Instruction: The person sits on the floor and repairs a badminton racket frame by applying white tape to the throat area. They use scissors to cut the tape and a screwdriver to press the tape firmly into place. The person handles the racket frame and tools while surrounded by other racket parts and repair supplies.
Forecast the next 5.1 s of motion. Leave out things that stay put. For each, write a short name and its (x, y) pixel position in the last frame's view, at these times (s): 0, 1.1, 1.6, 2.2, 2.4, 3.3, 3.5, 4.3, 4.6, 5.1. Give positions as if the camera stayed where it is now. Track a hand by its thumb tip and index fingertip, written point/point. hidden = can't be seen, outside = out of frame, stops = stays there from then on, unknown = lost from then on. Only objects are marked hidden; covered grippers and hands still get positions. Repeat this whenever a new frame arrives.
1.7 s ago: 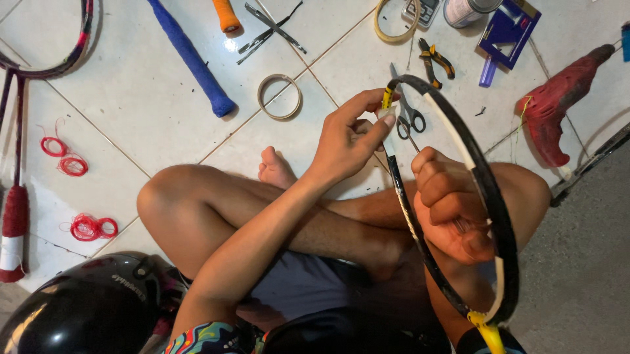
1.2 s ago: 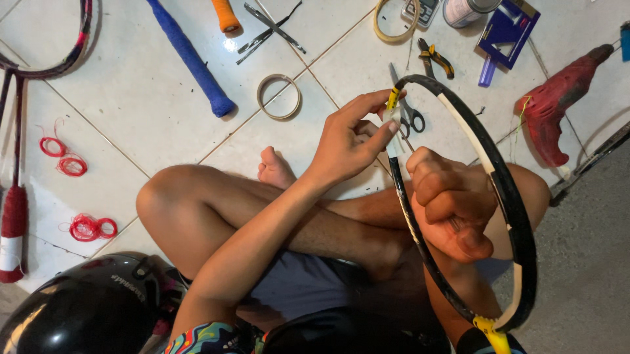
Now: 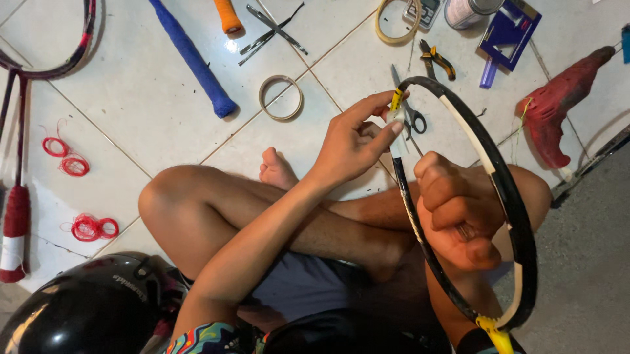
black, white and yellow badminton racket frame: (506, 189) (504, 189) (504, 186) (503, 188) (504, 188) (527, 191) (529, 191) (515, 192) stops
small clear-handled screwdriver: (420, 153) (410, 150) (414, 154) (414, 153) (413, 153) (410, 149) (410, 149) (431, 119) stops
left hand: (395, 123)/(398, 93) (395, 126)/(399, 93) (394, 127)/(399, 94) (393, 129)/(397, 90) (393, 130)/(398, 90) (398, 134)/(406, 96) (398, 135)/(407, 96) (397, 135)/(404, 93) (400, 141)/(407, 96) (400, 136)/(407, 90)
right hand: (477, 256)/(436, 232) (474, 241)/(426, 221) (486, 254)/(427, 224) (497, 243)/(436, 224) (488, 236)/(434, 222) (483, 220)/(428, 210) (487, 222)/(431, 212) (396, 126)/(406, 124) (403, 121)/(408, 127) (399, 118)/(404, 120)

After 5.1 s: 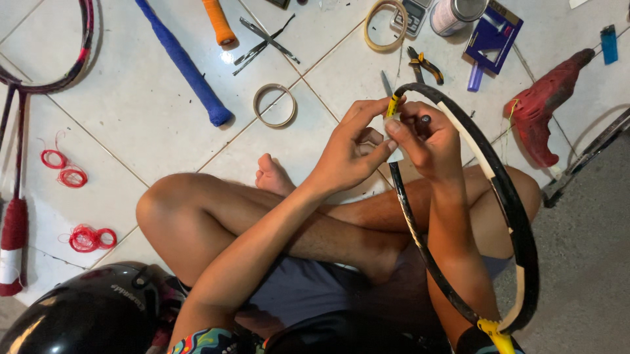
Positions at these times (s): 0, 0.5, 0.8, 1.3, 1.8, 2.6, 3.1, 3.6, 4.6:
black, white and yellow badminton racket frame: (506, 192) (511, 195) (505, 197) (496, 197) (496, 191) (526, 183) (511, 183) (514, 181) (496, 184)
small clear-handled screwdriver: (421, 120) (424, 119) (427, 118) (428, 117) (427, 119) (478, 159) (447, 187) (435, 183) (424, 168)
left hand: (390, 139)/(395, 96) (394, 139)/(397, 101) (392, 134)/(396, 102) (394, 142)/(396, 102) (394, 142)/(391, 96) (390, 141)/(404, 115) (393, 135)/(398, 115) (386, 134)/(395, 113) (384, 132)/(392, 109)
right hand: (388, 122)/(393, 124) (391, 122)/(394, 121) (390, 122)/(396, 119) (389, 121)/(396, 121) (411, 118)/(409, 100) (515, 172)/(563, 144) (440, 199)/(481, 194) (424, 194)/(453, 185) (409, 174)/(413, 165)

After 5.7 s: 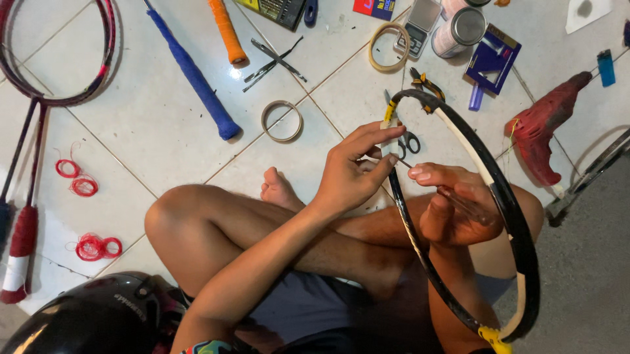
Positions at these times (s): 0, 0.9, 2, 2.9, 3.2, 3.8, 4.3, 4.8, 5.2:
black, white and yellow badminton racket frame: (507, 201) (511, 204) (507, 202) (513, 196) (521, 196) (519, 197) (523, 197) (522, 198) (531, 196)
small clear-handled screwdriver: (445, 192) (447, 191) (435, 186) (458, 187) (465, 180) (463, 184) stops
left hand: (392, 153)/(400, 128) (394, 156)/(401, 130) (391, 158)/(402, 131) (394, 152)/(400, 123) (395, 156)/(402, 123) (390, 151)/(400, 124) (392, 153)/(401, 126) (383, 144)/(398, 128) (392, 159)/(401, 124)
right hand: (437, 202)/(458, 187) (440, 198)/(463, 184) (413, 187)/(422, 174) (418, 170)/(431, 169) (425, 162)/(435, 159) (425, 167)/(431, 160) (428, 163)/(461, 172) (433, 166)/(437, 164) (430, 167)/(434, 163)

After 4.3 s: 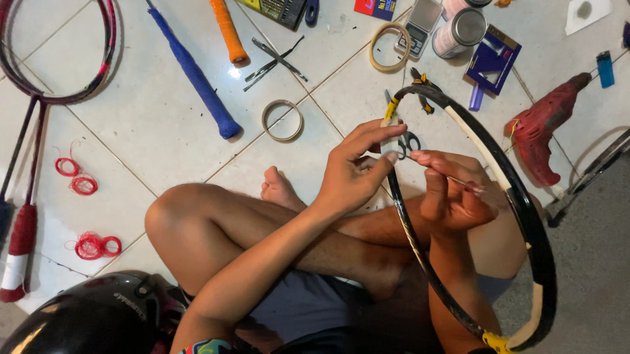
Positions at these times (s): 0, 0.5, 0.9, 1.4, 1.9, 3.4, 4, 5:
small clear-handled screwdriver: (466, 184) (468, 186) (467, 187) (456, 186) (449, 184) (444, 189) (442, 185) (458, 184)
left hand: (393, 153)/(402, 125) (384, 144)/(399, 128) (393, 159)/(401, 124) (391, 157)/(402, 124) (391, 157)/(402, 125) (390, 156)/(401, 125) (389, 154)/(400, 123) (390, 159)/(404, 124)
right hand: (429, 163)/(462, 171) (434, 165)/(438, 163) (430, 166)/(434, 163) (414, 163)/(417, 162) (409, 163)/(414, 162) (402, 165)/(410, 165) (401, 164)/(409, 166) (415, 165)/(424, 162)

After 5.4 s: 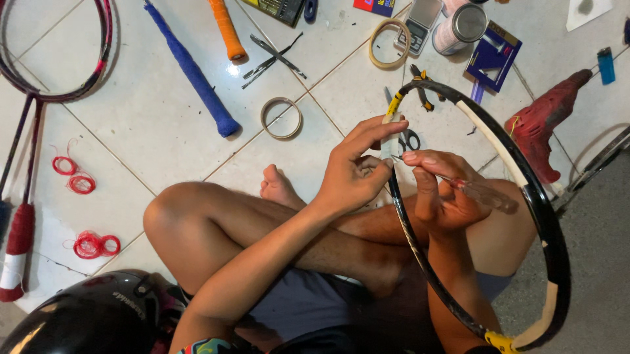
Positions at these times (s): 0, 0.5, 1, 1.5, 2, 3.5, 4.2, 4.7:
small clear-handled screwdriver: (456, 183) (448, 181) (466, 192) (462, 193) (463, 190) (451, 191) stops

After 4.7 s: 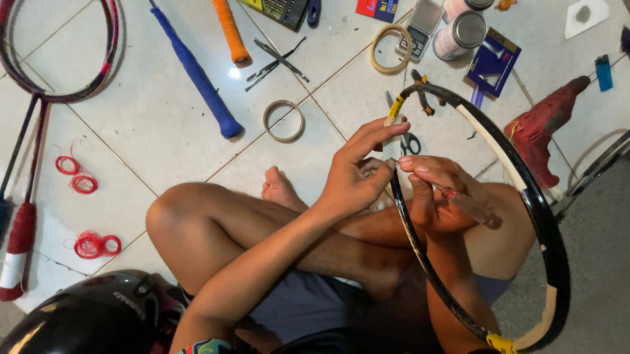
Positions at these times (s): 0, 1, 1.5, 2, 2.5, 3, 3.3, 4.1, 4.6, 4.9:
small clear-handled screwdriver: (448, 193) (449, 194) (463, 195) (451, 194) (444, 194) (444, 193) (445, 191) (464, 189) (456, 190) (451, 184)
right hand: (409, 171)/(416, 172) (412, 174)/(419, 173) (424, 171)/(428, 170) (412, 169)/(418, 170) (407, 172)/(412, 172) (412, 170)/(414, 172) (407, 170)/(417, 170) (417, 171)/(424, 167) (413, 168)/(419, 166) (410, 167)/(416, 166)

